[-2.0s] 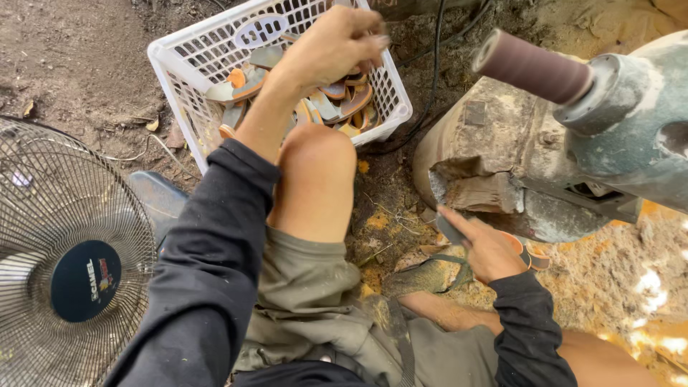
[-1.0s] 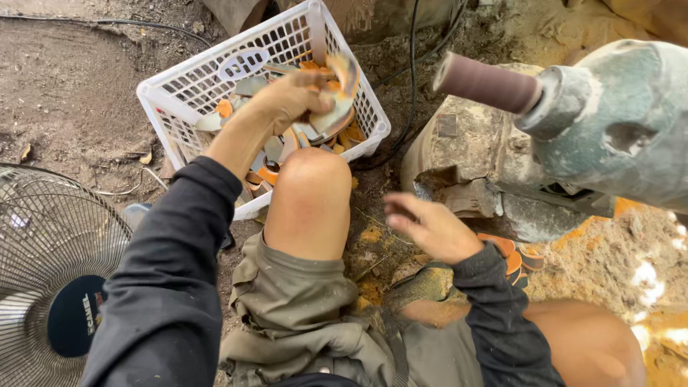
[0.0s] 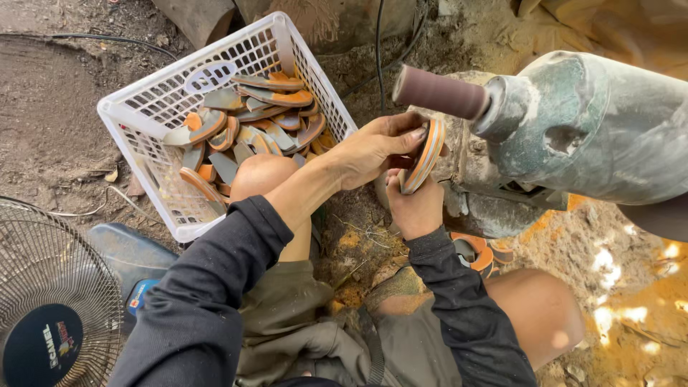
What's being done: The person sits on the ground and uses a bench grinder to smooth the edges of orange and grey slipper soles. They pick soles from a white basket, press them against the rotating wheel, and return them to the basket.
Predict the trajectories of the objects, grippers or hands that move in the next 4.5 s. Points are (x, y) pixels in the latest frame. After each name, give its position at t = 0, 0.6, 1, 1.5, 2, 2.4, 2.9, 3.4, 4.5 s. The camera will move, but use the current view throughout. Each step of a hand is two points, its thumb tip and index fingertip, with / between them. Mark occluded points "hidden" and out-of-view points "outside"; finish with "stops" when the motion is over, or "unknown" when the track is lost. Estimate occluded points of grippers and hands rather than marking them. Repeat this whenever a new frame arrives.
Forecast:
orange and grey curved slipper sole: (424, 157) (422, 153) (421, 155) (426, 151) (436, 112) (439, 90) (431, 125) (428, 150) (430, 155)
left hand: (420, 133)/(437, 127) (422, 126)/(437, 125) (419, 127)/(435, 121) (421, 115)/(431, 129) (423, 83)/(432, 88) (428, 58)/(440, 67) (428, 100)/(427, 108) (422, 115)/(428, 126) (432, 131)/(439, 124)
right hand: (394, 179)/(393, 181) (394, 176)/(391, 176) (395, 177)/(393, 175) (402, 179)/(400, 182) (416, 146)/(412, 141) (420, 134)/(418, 132) (413, 156)/(413, 152) (404, 174)/(406, 166) (372, 162)/(381, 153)

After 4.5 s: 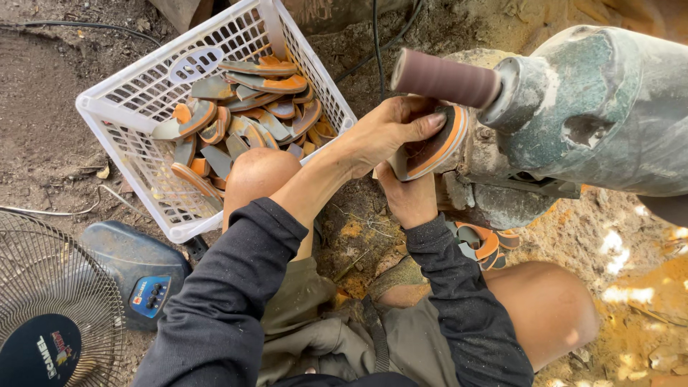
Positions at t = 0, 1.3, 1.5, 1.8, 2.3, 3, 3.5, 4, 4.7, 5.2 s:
orange and grey curved slipper sole: (439, 146) (441, 93) (443, 84) (438, 101) (431, 137) (431, 152) (428, 149) (430, 145) (437, 99) (433, 105)
left hand: (441, 120)/(450, 110) (432, 42)/(445, 55) (430, 36)/(445, 43) (430, 53)/(440, 70) (427, 93)/(433, 112) (441, 122)/(451, 113) (437, 112)/(437, 118) (431, 92)/(432, 109) (427, 48)/(435, 69) (425, 57)/(433, 75)
right hand: (375, 155)/(384, 143) (409, 127)/(405, 128) (412, 118)/(408, 119) (409, 134)/(401, 140) (389, 164)/(384, 167) (361, 160)/(369, 130) (359, 157)/(359, 137) (380, 163)/(377, 149) (404, 127)/(400, 121) (399, 134)/(396, 131)

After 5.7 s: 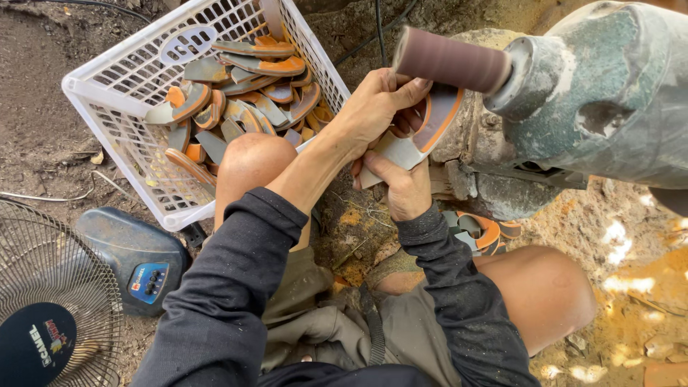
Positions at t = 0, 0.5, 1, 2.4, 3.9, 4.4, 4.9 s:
orange and grey curved slipper sole: (428, 131) (439, 152) (444, 156) (449, 142) (454, 111) (452, 145) (447, 151)
left hand: (429, 77)/(426, 106) (438, 110)/(452, 103) (430, 106)/(457, 94) (434, 79)/(455, 80) (443, 49)/(453, 42) (436, 90)/(456, 80) (437, 112)/(463, 98)
right hand: (370, 152)/(368, 136) (376, 174)/(371, 158) (434, 200)/(441, 152) (471, 148)/(450, 160) (478, 118)/(455, 126) (475, 156)/(456, 164) (467, 171)/(453, 172)

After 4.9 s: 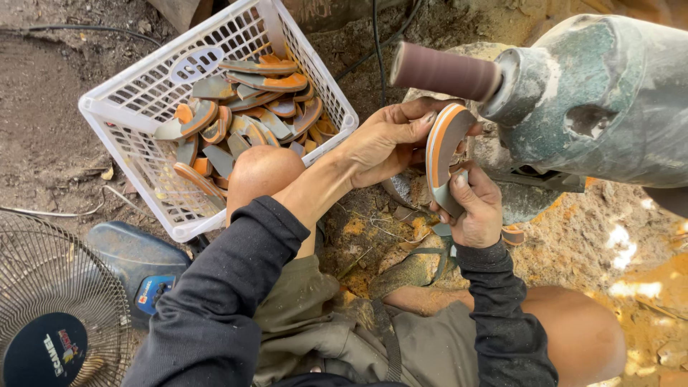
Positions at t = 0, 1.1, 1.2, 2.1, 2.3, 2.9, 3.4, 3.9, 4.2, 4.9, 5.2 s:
orange and grey curved slipper sole: (442, 157) (441, 122) (443, 114) (440, 120) (437, 137) (437, 165) (436, 142) (434, 138) (433, 133) (444, 167) (441, 164)
left hand: (429, 119)/(455, 105) (436, 66)/(441, 73) (435, 61)/(435, 62) (429, 73)/(433, 73) (427, 86)/(437, 80) (439, 143)/(438, 132) (432, 104)/(448, 92) (439, 92)/(453, 107) (435, 87)/(450, 98) (443, 130)/(465, 118) (441, 124)/(462, 113)
right hand: (463, 176)/(450, 178) (453, 136)/(434, 148) (456, 128)/(434, 140) (452, 133)/(432, 146) (453, 147)/(430, 160) (462, 161)/(450, 147) (464, 119)/(425, 137) (468, 105)/(431, 131) (465, 100)/(432, 128) (467, 155)/(437, 158) (468, 151)/(430, 160)

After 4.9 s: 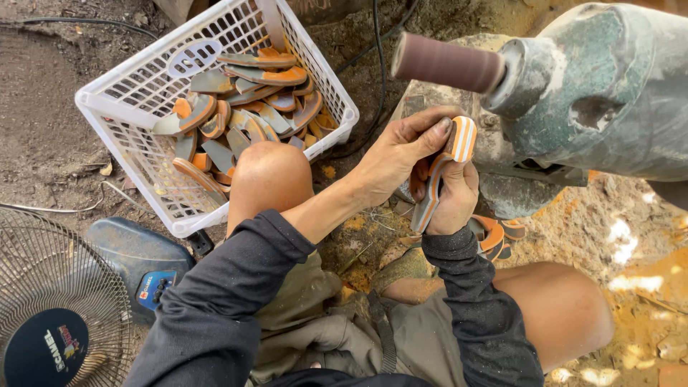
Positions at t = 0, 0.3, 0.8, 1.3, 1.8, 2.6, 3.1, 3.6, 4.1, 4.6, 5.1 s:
orange and grey curved slipper sole: (443, 164) (440, 161) (427, 133) (427, 144) (450, 71) (469, 46) (429, 110) (445, 84) (452, 73) (432, 111) (426, 125)
left hand: (443, 127)/(465, 115) (441, 121)/(461, 110) (428, 81)/(441, 98) (421, 103)/(436, 92) (425, 83)/(438, 88) (437, 78)/(440, 73) (415, 86)/(428, 76) (429, 77)/(434, 78) (433, 61)/(436, 60) (413, 91)/(418, 88) (401, 109)/(418, 101)
right hand: (467, 152)/(436, 155) (467, 148)/(430, 158) (460, 95)/(418, 124) (457, 132)/(411, 151) (412, 127)/(413, 123) (426, 109)/(424, 119) (418, 142)/(414, 146) (437, 123)/(448, 112) (437, 116)/(447, 110) (442, 144)/(442, 140) (446, 157)/(441, 153)

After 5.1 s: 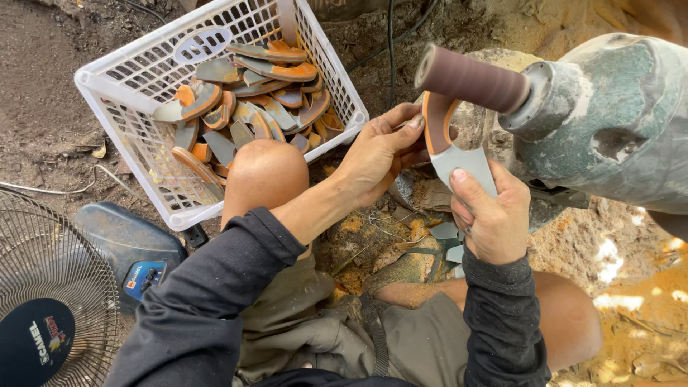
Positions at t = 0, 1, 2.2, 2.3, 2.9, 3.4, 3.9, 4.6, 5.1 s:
orange and grey curved slipper sole: (441, 138) (463, 84) (462, 88) (466, 84) (444, 141) (451, 115) (462, 95) (457, 129) (454, 139)
left hand: (417, 119)/(434, 112) (442, 75)/(451, 66) (441, 86)/(448, 80) (441, 78)/(446, 80) (428, 125)/(438, 119) (453, 36)/(470, 32) (454, 7)/(477, 6) (464, 51)/(478, 62) (456, 59)/(482, 71)
right hand: (460, 173)/(453, 167) (443, 125)/(449, 113) (453, 132)/(466, 129) (450, 129)/(469, 119) (456, 176)/(467, 181) (467, 135)/(447, 117) (474, 123)/(447, 107) (469, 153)/(445, 135) (461, 153)/(444, 137)

